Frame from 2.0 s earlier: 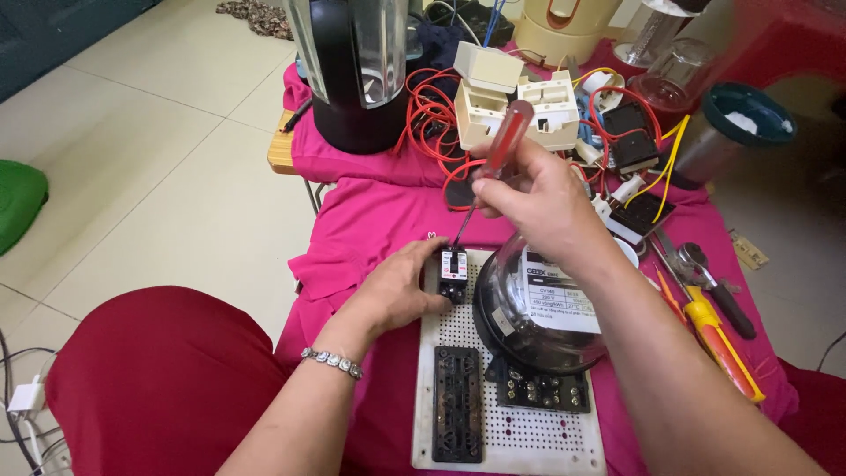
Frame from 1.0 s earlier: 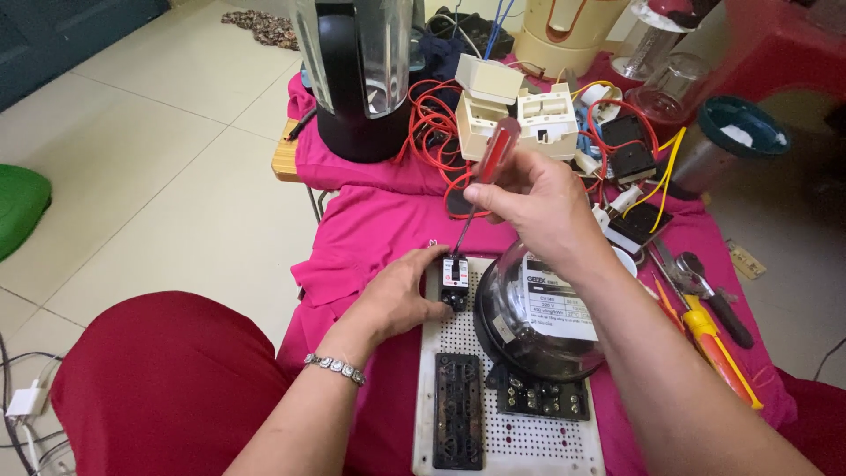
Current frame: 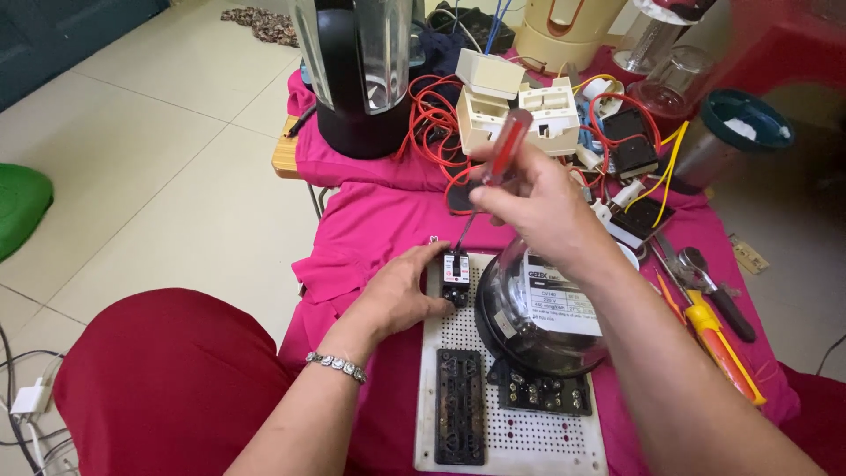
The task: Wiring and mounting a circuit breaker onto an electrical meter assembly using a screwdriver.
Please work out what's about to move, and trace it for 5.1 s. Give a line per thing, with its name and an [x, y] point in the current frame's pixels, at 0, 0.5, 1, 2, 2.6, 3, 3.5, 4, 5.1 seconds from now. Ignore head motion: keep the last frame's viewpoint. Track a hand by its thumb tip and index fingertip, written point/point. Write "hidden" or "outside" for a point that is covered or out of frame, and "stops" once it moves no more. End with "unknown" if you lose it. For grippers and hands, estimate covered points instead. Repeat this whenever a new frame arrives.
red-handled screwdriver: [489, 181] [483, 185] [488, 182] [484, 182] [503, 182] [485, 183] [597, 178] [734, 281] [717, 365]
left hand: [444, 313]/[449, 244] [445, 314]/[448, 244] [442, 313]/[447, 240] [446, 313]/[447, 242] [448, 316]/[449, 244] [441, 316]/[445, 240] [442, 315]/[443, 240] [434, 309]/[436, 234] [461, 316]/[418, 241]
right hand: [475, 198]/[476, 162] [470, 199]/[474, 174] [469, 192]/[485, 175] [482, 195]/[473, 167] [482, 174]/[498, 170] [477, 195]/[490, 183] [592, 159]/[607, 149] [779, 261]/[761, 271] [702, 329]/[703, 305]

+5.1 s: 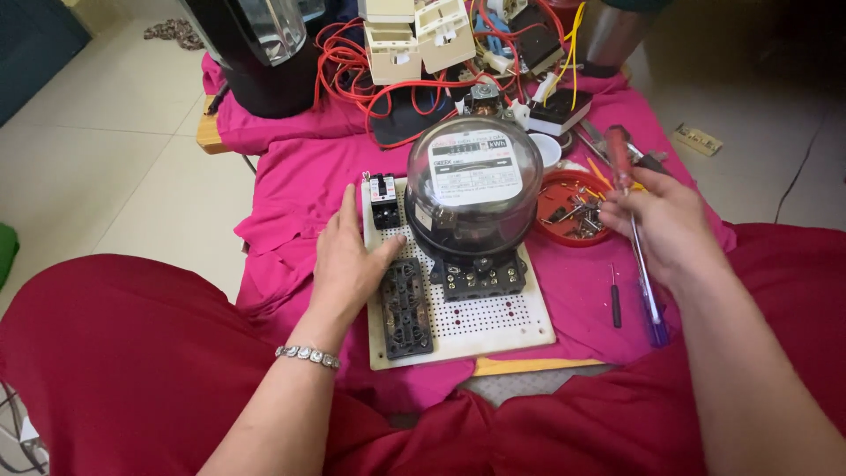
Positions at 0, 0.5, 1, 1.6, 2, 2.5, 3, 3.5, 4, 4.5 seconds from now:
red-handled screwdriver: [629, 212] [613, 196] [586, 186] stops
small silver screw: hidden hidden hidden hidden hidden hidden hidden hidden [595, 187] [459, 223]
left hand: [403, 240]/[349, 184] [381, 226]/[347, 185] [391, 235]/[358, 193] [389, 231]/[356, 187] [389, 231]/[357, 190] [391, 233]/[357, 194] [391, 234]/[357, 196] [391, 237]/[357, 199] [363, 207]/[342, 186] [445, 233]/[444, 210]
right hand: [624, 193]/[625, 175] [615, 199]/[611, 156] [604, 179]/[600, 170] [607, 216]/[595, 211] [594, 227]/[594, 227] [590, 226]/[612, 237] [581, 236]/[605, 233] [656, 211]/[665, 211] [619, 178]/[601, 179] [484, 214]/[477, 214]

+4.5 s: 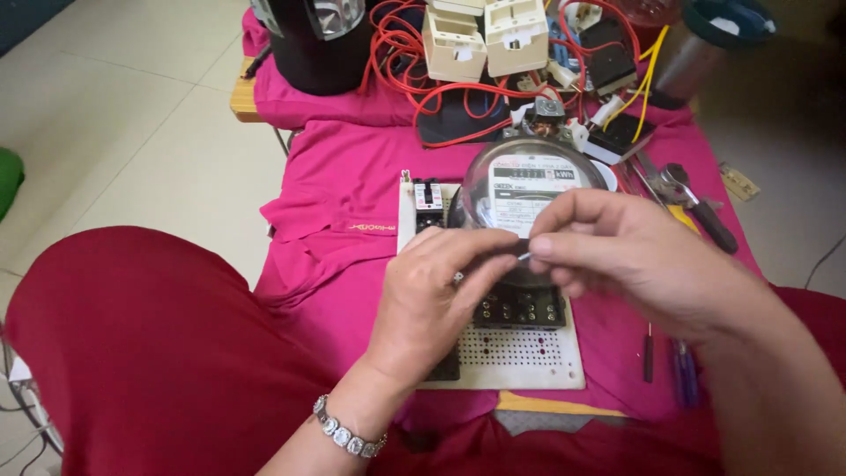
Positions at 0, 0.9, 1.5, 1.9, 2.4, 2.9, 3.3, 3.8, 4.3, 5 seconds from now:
red-handled screwdriver: [653, 230] [653, 230] [653, 230] [658, 234] [676, 135] [536, 81] [492, 100] [494, 104] [473, 122] [462, 123]
small silver screw: [524, 257] [432, 224] stops
left hand: [506, 265]/[510, 241] [427, 231]/[428, 222] [431, 235]/[437, 223] [432, 239]/[437, 225] [424, 242]/[423, 219] [423, 251]/[413, 221] [423, 238]/[410, 208] [423, 239]/[410, 210] [432, 250]/[413, 205] [431, 251]/[412, 206]
right hand: [546, 246]/[537, 245] [650, 201]/[642, 206] [660, 213]/[678, 215] [647, 233]/[655, 238] [700, 121]/[683, 125] [536, 97]/[541, 83] [484, 124]/[490, 109] [489, 126]/[494, 111] [475, 142]/[481, 127] [465, 148]/[468, 127]

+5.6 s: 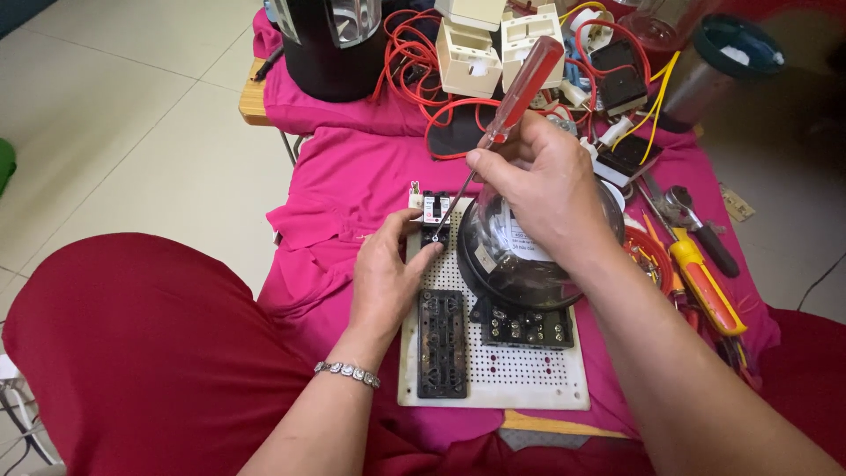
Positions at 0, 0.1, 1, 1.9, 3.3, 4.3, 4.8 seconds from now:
red-handled screwdriver: [488, 141] [488, 141] [496, 140] [488, 143] [461, 162] [479, 156] [481, 148]
right hand: [477, 161]/[481, 141] [478, 161]/[481, 140] [484, 157]/[491, 145] [478, 162]/[482, 144] [459, 184]/[457, 166] [463, 176]/[470, 162] [458, 168]/[466, 144]

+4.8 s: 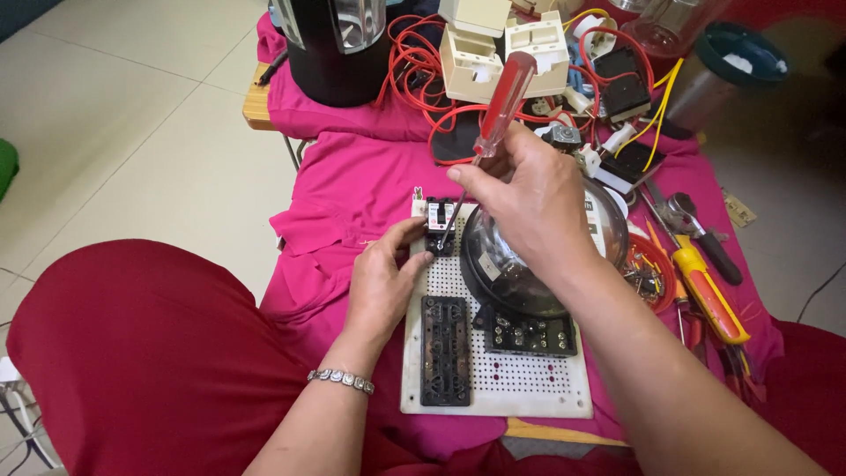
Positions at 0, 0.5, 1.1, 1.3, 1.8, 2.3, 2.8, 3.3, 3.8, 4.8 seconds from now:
red-handled screwdriver: [481, 156] [478, 159] [469, 149] [462, 149] [463, 157] [463, 158] [462, 156] [462, 157] [471, 161] [469, 161]
left hand: [428, 262]/[422, 219] [436, 252]/[432, 223] [438, 246]/[437, 238] [438, 245]/[438, 237] [440, 244]/[440, 232] [442, 244]/[440, 234] [445, 242]/[439, 231] [449, 246]/[442, 229] [446, 243]/[438, 235] [441, 245]/[438, 232]
right hand: [458, 176]/[466, 152] [450, 179]/[469, 157] [474, 154]/[458, 96] [464, 159]/[453, 121] [454, 173]/[445, 148] [450, 177]/[446, 152] [447, 174]/[457, 155] [448, 173]/[464, 152] [448, 180]/[465, 156] [460, 184]/[454, 136]

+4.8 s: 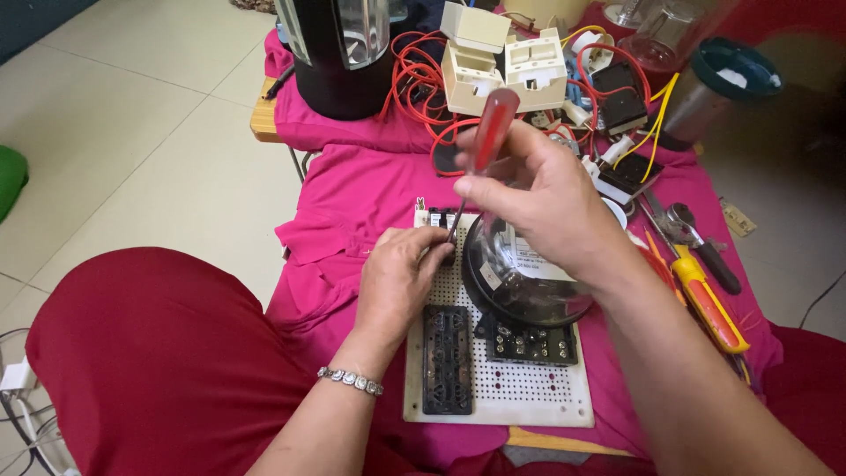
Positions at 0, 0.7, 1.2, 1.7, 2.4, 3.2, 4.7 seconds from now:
red-handled screwdriver: [476, 169] [474, 173] [479, 170] [488, 171] [512, 181] [485, 177] [495, 189]
left hand: [447, 251]/[445, 238] [451, 250]/[447, 234] [452, 247]/[449, 229] [454, 249]/[451, 230] [452, 276]/[426, 207] [449, 277]/[432, 213] [446, 261]/[439, 253]
right hand: [468, 191]/[461, 145] [467, 190]/[471, 168] [472, 186]/[480, 163] [474, 186]/[483, 160] [486, 188]/[481, 153] [463, 185]/[467, 185] [478, 205]/[463, 170]

